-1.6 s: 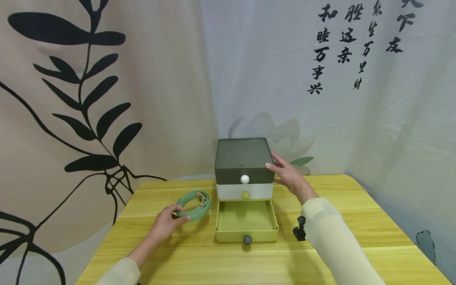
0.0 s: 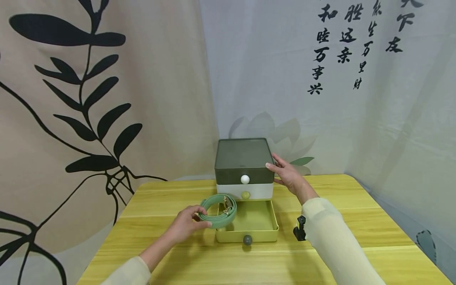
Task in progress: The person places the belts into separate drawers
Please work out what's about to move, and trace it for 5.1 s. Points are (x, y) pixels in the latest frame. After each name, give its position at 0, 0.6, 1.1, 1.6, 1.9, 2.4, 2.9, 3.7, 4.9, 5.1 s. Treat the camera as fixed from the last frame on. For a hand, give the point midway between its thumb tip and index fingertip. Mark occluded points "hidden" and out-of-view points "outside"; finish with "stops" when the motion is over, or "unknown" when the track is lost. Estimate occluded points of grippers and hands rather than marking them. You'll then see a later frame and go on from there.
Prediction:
coiled green belt: (218, 211) (229, 213) (237, 214) (243, 215) (246, 216) stops
left hand: (205, 220) (216, 222) (224, 223) (231, 222) (234, 223) (236, 221) (237, 223) (237, 220) (234, 221) (236, 226)

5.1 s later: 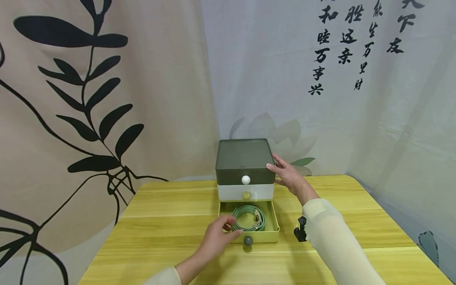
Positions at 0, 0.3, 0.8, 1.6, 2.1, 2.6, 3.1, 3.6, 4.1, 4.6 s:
left hand: (236, 227) (238, 233) (243, 243) (243, 244) (245, 243) (244, 242) (245, 239) (245, 235) (245, 227) (245, 225)

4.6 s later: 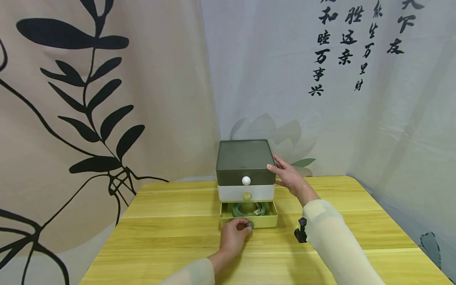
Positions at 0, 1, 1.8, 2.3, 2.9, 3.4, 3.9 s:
left hand: (246, 225) (245, 221) (243, 215) (242, 212) stops

